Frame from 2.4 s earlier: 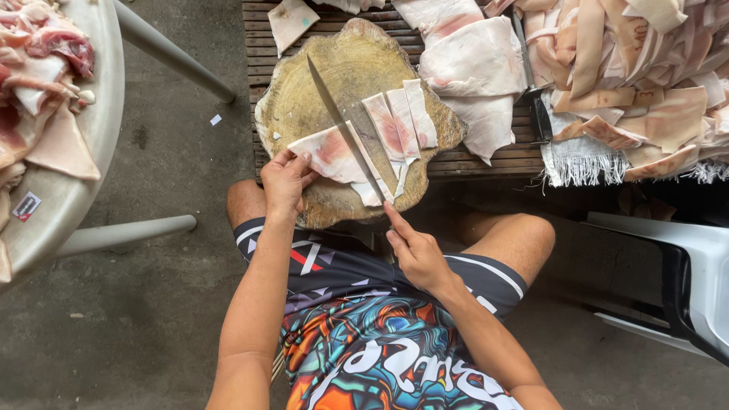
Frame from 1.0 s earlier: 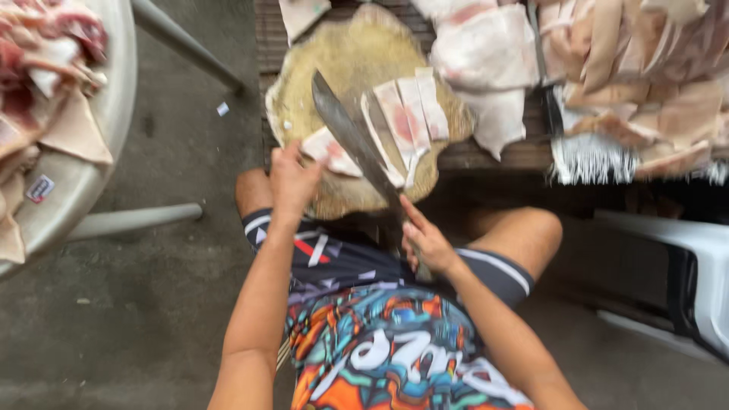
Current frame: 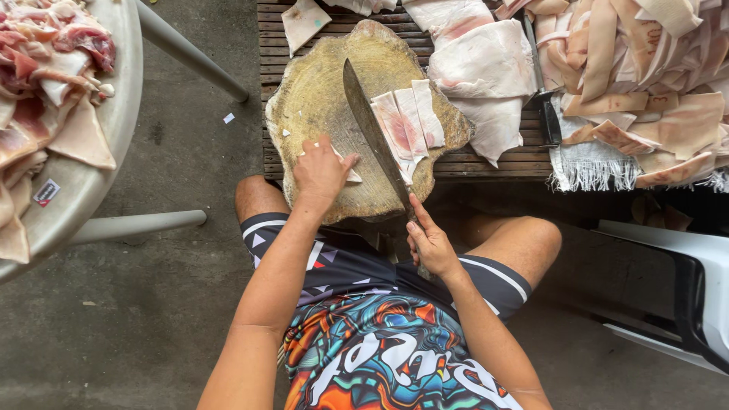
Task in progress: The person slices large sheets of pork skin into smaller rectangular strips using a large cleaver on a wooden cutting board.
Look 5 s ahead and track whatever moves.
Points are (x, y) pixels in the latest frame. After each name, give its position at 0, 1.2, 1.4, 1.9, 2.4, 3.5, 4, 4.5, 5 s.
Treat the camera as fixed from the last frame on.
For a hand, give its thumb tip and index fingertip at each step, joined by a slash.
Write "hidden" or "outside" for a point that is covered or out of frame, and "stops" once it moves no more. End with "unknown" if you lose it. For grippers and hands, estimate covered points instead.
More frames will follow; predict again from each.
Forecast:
large cleaver knife: (377, 139) (364, 138) (342, 141) (361, 115) (336, 154) (356, 133) (353, 142) (434, 109) (498, 100)
bunch of pork skin strips: (410, 123) (410, 123) (410, 123) (410, 123) (410, 123) (410, 123) (410, 123) (410, 123) (422, 146)
left hand: (352, 157)/(317, 146) (327, 161)/(326, 157) (327, 162)/(328, 157) (305, 169)/(302, 166) (347, 182)/(332, 171) (344, 178)/(339, 168) (342, 171)/(336, 171) (375, 152)/(371, 141) (408, 165)/(447, 131)
right hand: (408, 227)/(410, 195) (405, 237)/(406, 203) (388, 238)/(386, 206) (406, 264)/(419, 237) (387, 246)/(376, 221) (401, 253)/(403, 220) (394, 245)/(393, 212) (438, 229)/(454, 196) (470, 215)/(492, 187)

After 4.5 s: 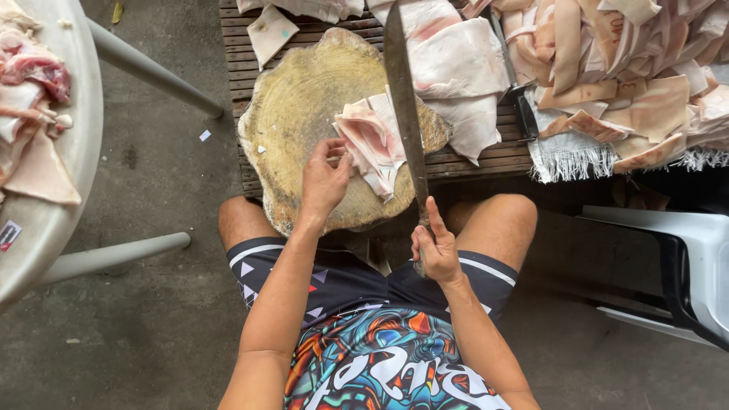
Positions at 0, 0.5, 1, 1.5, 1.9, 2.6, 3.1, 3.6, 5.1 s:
large cleaver knife: (406, 112) (468, 100) (446, 107) (439, 114) (425, 95) (466, 34) outside (575, 8) (407, 131)
bunch of pork skin strips: (372, 139) (392, 151) (381, 159) (388, 164) (384, 133) (460, 4) hidden hidden hidden
pale pork skin sheet with brown marks: (459, 60) (459, 60) (459, 60) (459, 60) (459, 60) (459, 60) (459, 60) (469, 62) (341, 145)
left hand: (349, 158)/(345, 147) (384, 169)/(421, 133) (357, 197)/(394, 135) (369, 174)/(376, 140) (369, 156)/(367, 136) (450, 51)/(449, 40) outside (445, 76)/(422, 43) (321, 209)/(320, 208)
right hand: (417, 232)/(430, 198) (448, 216)/(469, 187) (438, 219)/(455, 187) (434, 216)/(449, 186) (431, 206)/(443, 174) (478, 138)/(493, 105) (674, 6)/outside (550, 88)/(572, 72) (417, 222)/(429, 190)

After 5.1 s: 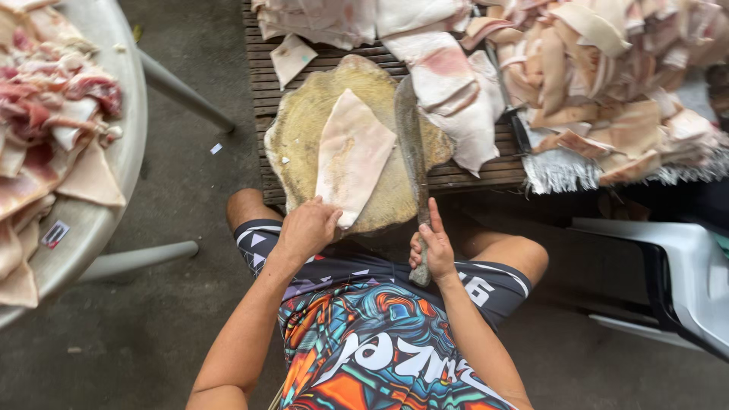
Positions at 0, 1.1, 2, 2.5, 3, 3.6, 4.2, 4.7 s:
large cleaver knife: (412, 146) (421, 142) (535, 108) (473, 121) (432, 133) stops
pale pork skin sheet with brown marks: (352, 157) (339, 117) (308, 53) stops
pork skin sheet with pink patch: (436, 66) (436, 66) (457, 81) (379, 158) (365, 154) (366, 171) (356, 181) (361, 181)
left hand: (336, 215)/(335, 215) (347, 122)/(329, 78) (469, 50)/(467, 51) (362, 163)/(365, 162) (340, 166)/(334, 156) (367, 164)/(360, 150) (325, 188)/(310, 179) (372, 140)/(367, 142)
right hand: (422, 226)/(432, 198) (435, 220)/(441, 190) (509, 204)/(526, 179) (474, 221)/(485, 190) (449, 217)/(456, 188) (452, 211)/(458, 182) stops

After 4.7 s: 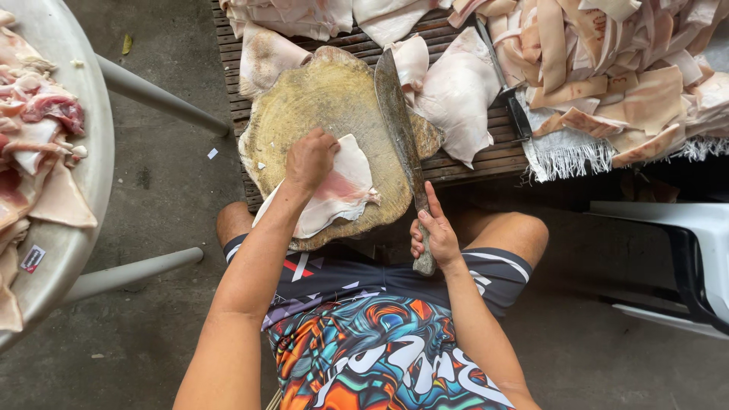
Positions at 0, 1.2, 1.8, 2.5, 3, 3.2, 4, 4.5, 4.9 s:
large cleaver knife: (400, 131) (403, 126) (396, 126) (339, 126) (352, 153) (384, 117) (460, 123) (360, 133) (355, 149)
pork skin sheet with pink patch: (334, 188) (321, 189) (321, 189) (321, 190) (323, 195) (331, 182) (336, 182) (331, 172) (334, 176)
left hand: (340, 146)/(336, 148) (227, 137)/(244, 156) (243, 213)/(230, 199) (283, 217)/(278, 199) (281, 219)/(282, 201) (292, 205)/(292, 186) (299, 203)/(299, 180) (298, 200)/(296, 175) (295, 200)/(295, 176)
right hand: (422, 216)/(427, 186) (427, 214)/(432, 184) (413, 217)/(423, 184) (385, 238)/(385, 200) (388, 243)/(385, 211) (412, 216)/(416, 184) (443, 274)/(448, 260) (400, 228)/(398, 198) (395, 238)/(394, 207)

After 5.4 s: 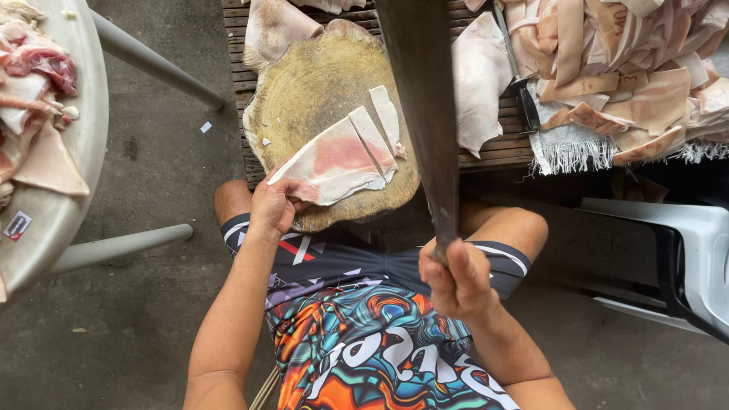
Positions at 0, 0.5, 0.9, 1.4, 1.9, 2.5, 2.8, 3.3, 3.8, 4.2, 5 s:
large cleaver knife: (427, 102) (378, 133) (350, 127) (489, 112) (373, 130) (334, 120) (359, 111) (356, 126) (320, 127) (322, 146) (323, 143)
pork skin sheet with pink patch: (335, 161) (324, 174) (345, 161) (346, 164) (340, 165) (343, 165) (350, 157) (339, 170) (334, 167) (329, 164) (339, 176)
left hand: (295, 182)/(294, 158) (297, 178)/(299, 153) (315, 169)/(312, 156) (309, 168)/(309, 158) (317, 168)/(320, 153) (319, 166)/(314, 162) (320, 170)/(315, 165) (318, 166)/(318, 166) (316, 163)/(315, 165) (315, 162)/(314, 165) (344, 173)/(337, 160)
right hand: (432, 266)/(457, 246) (410, 222)/(413, 190) (394, 233)/(393, 201) (445, 277)/(482, 271) (407, 230)/(408, 200) (393, 244)/(391, 209) (397, 246)/(401, 224) (396, 233)/(397, 202) (386, 244)/(379, 207) (374, 239)/(369, 209) (375, 238)/(374, 206)

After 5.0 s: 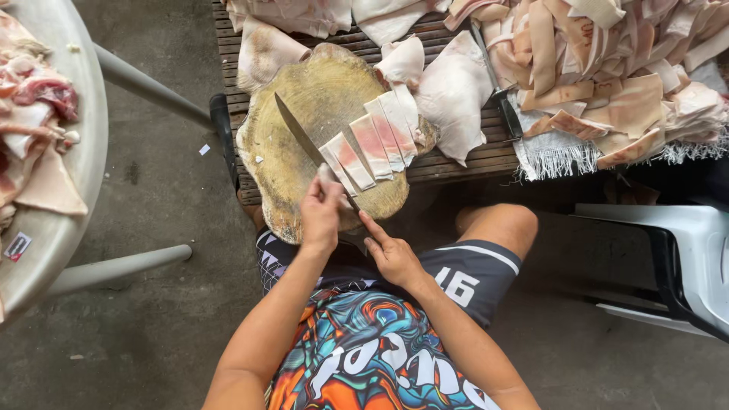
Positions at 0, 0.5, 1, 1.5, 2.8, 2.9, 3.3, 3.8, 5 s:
large cleaver knife: (312, 150) (384, 110) (458, 87) (457, 88) (425, 84) (424, 84) (559, 3) (559, 37) (414, 129)
pork skin sheet with pink patch: (330, 182) (310, 176) hidden hidden hidden hidden hidden hidden hidden
bunch of pork skin strips: (374, 142) (364, 138) (410, 115) (407, 102) (387, 90) (396, 76) outside hidden hidden
wide pork skin sheet: (456, 95) (456, 95) (456, 95) (456, 95) (456, 95) (456, 95) (456, 95) (459, 102) (337, 157)
left hand: (334, 178)/(328, 166) (319, 178)/(322, 176) (375, 152)/(413, 124) (358, 197)/(412, 138) (376, 149)/(359, 133) (380, 144)/(364, 128) outside (465, 97)/(425, 82) (301, 223)/(316, 192)
right hand: (367, 239)/(364, 208) (415, 223)/(425, 186) (448, 193)/(467, 162) (448, 188)/(466, 159) (438, 195)/(450, 160) (438, 195)/(449, 160) (518, 117)/(556, 81) (513, 120)/(543, 100) (429, 219)/(441, 185)

